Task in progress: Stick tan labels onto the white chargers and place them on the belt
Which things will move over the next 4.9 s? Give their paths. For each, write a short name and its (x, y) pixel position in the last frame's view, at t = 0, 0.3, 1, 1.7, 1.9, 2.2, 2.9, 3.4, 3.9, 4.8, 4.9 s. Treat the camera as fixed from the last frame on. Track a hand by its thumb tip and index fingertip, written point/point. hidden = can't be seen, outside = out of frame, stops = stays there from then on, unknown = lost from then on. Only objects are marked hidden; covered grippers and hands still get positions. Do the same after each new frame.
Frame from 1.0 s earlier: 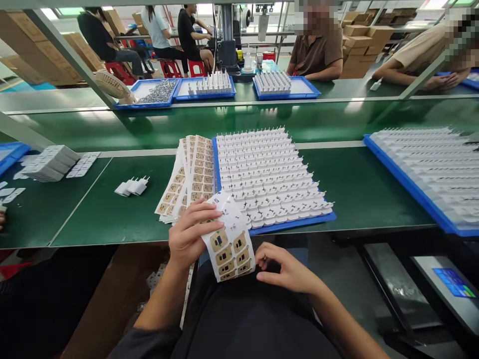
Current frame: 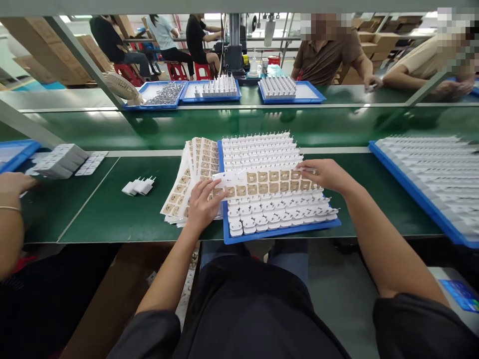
tan label: hidden hidden hidden hidden hidden hidden hidden hidden (231, 194) (252, 247) (246, 250)
left hand: (216, 198)/(228, 193) (209, 197)/(204, 180) (216, 188)/(212, 180) (218, 189)/(212, 180) (222, 188)/(216, 180) (226, 198)/(217, 182) (223, 192)/(213, 178) (220, 190)/(211, 180) (223, 192)/(214, 181) (220, 221)/(213, 211) (220, 218)/(218, 210)
right hand: (301, 172)/(295, 170) (298, 172)/(292, 165) (217, 194)/(216, 193) (216, 195)/(216, 198) (223, 197)/(223, 200) (225, 191)/(224, 195) (225, 192)/(224, 196) (229, 190)/(228, 195) (231, 194)/(232, 195) (259, 242)/(261, 242) (253, 243)/(255, 243)

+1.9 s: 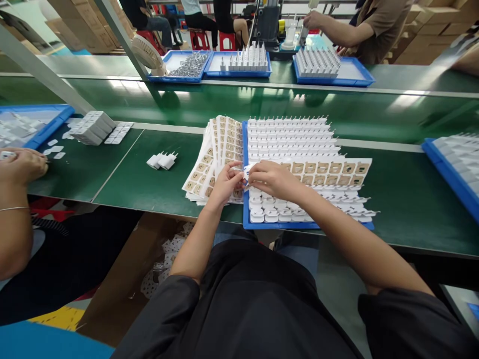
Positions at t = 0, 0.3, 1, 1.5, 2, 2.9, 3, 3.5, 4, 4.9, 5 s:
white charger: hidden hidden hidden hidden hidden (250, 202) (255, 205) (275, 221) stops
tan label: hidden hidden hidden hidden (259, 181) (280, 239) (275, 241) (285, 221) (286, 226) stops
left hand: (249, 172)/(242, 164) (253, 183)/(243, 165) (250, 177)/(239, 161) (246, 175)/(236, 163) (248, 177)/(239, 165) (248, 207)/(239, 195) (248, 204)/(244, 195) (276, 236)/(274, 209) (276, 235)/(278, 212) stops
right hand: (249, 182)/(248, 186) (251, 177)/(250, 180) (251, 178)/(249, 181) (256, 176)/(254, 180) (259, 180)/(260, 182) (288, 235)/(290, 235) (282, 235)/(286, 236) (296, 216)/(297, 217) (295, 221)/(297, 223) stops

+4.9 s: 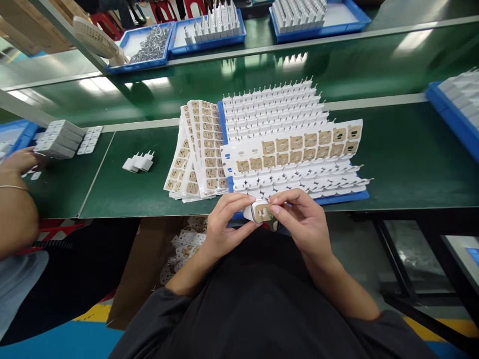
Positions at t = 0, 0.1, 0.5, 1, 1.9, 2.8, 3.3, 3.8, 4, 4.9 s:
white charger: (256, 210) (256, 210) (255, 210) (254, 211) (252, 207) (116, 216) (128, 204) (151, 161) (141, 158) hidden
tan label: (263, 212) (263, 212) (261, 211) (257, 213) (257, 218) (202, 255) hidden hidden hidden hidden
left hand: (259, 220)/(256, 200) (259, 220)/(256, 200) (258, 219)/(256, 201) (256, 218)/(250, 204) (256, 216)/(252, 222) (128, 216)/(98, 214) (134, 207)/(121, 202) (159, 165)/(145, 154) (147, 161)/(139, 152) (235, 159)/(228, 152)
right hand: (272, 206)/(275, 206) (272, 205)/(274, 206) (268, 205)/(272, 204) (260, 211)/(262, 199) (261, 207)/(258, 206) (198, 247)/(196, 248) (197, 241)/(198, 239) (210, 235)/(202, 240) (210, 236)/(202, 241) (247, 168)/(238, 166)

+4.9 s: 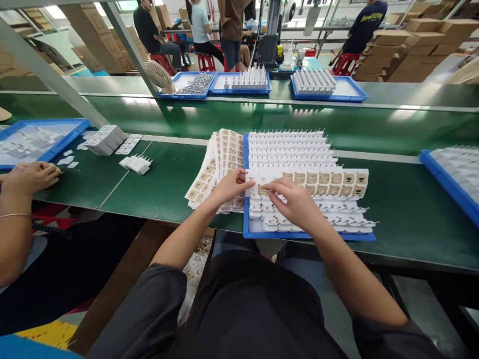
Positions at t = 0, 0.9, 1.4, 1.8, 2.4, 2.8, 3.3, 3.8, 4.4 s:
white charger: (255, 207) (255, 207) (255, 207) (255, 207) (254, 213) (261, 221) (266, 223) (268, 224) (270, 225)
tan label: (263, 189) (263, 188) (263, 188) (269, 187) (277, 230) (259, 247) (265, 246) (272, 229) (270, 229)
left hand: (256, 183)/(249, 176) (258, 181)/(251, 171) (256, 180)/(252, 173) (255, 178)/(253, 172) (255, 219)/(254, 213) (254, 225)/(245, 210) (268, 241)/(266, 212) (267, 238)/(268, 215) (268, 240)/(271, 217)
right hand: (269, 192)/(261, 189) (262, 183)/(259, 184) (264, 183)/(260, 187) (272, 186)/(270, 187) (289, 229)/(287, 227) (271, 240)/(270, 242) (277, 238)/(277, 238) (282, 221)/(283, 221) (280, 221)/(281, 221)

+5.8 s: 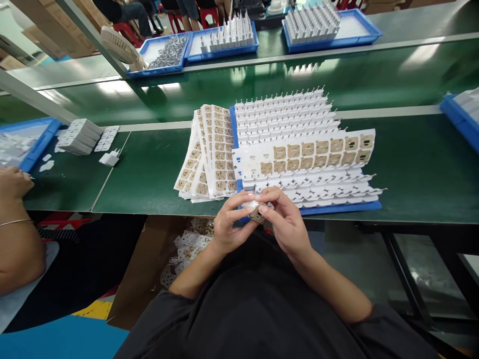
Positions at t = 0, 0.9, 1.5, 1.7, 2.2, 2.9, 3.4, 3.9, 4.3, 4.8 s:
white charger: (254, 210) (236, 207) (133, 168) (123, 160) stops
tan label: (258, 214) (239, 215) hidden hidden hidden hidden hidden hidden hidden hidden
tan label: (266, 168) (266, 168) (266, 168) (266, 168) (266, 168) (264, 166) (263, 167) (293, 184) (283, 221) (267, 236)
left hand: (262, 220)/(254, 212) (239, 216)/(228, 199) (140, 170)/(127, 164) (126, 157)/(119, 156) unknown
right hand: (261, 206)/(257, 204) (247, 222)/(241, 224) (207, 248)/(199, 246) (217, 242)/(209, 243) (247, 221)/(233, 217) (266, 160)/(261, 158) (265, 163)/(263, 168) (306, 182)/(308, 184) (292, 217)/(291, 215) (274, 226)/(275, 226)

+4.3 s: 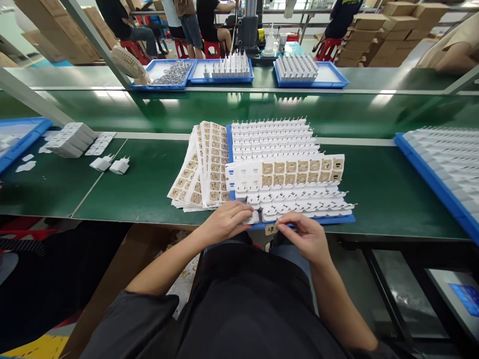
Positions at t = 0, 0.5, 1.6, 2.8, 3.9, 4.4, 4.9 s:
white charger: (251, 216) (253, 217) (252, 221) (249, 216) (180, 204) (145, 172) (133, 160)
tan label: (272, 229) (257, 242) (257, 221) (252, 225) (201, 265) hidden hidden
left hand: (250, 227)/(252, 218) (249, 226)/(248, 208) (259, 232)/(260, 211) (256, 226)/(254, 215) (188, 207)/(175, 197) (150, 176)/(137, 173) (154, 155)/(144, 155)
right hand: (280, 225)/(279, 223) (263, 231)/(264, 232) (264, 216)/(264, 215) (256, 217)/(255, 216) (200, 258)/(196, 259) (188, 266)/(187, 263) (206, 259)/(198, 257)

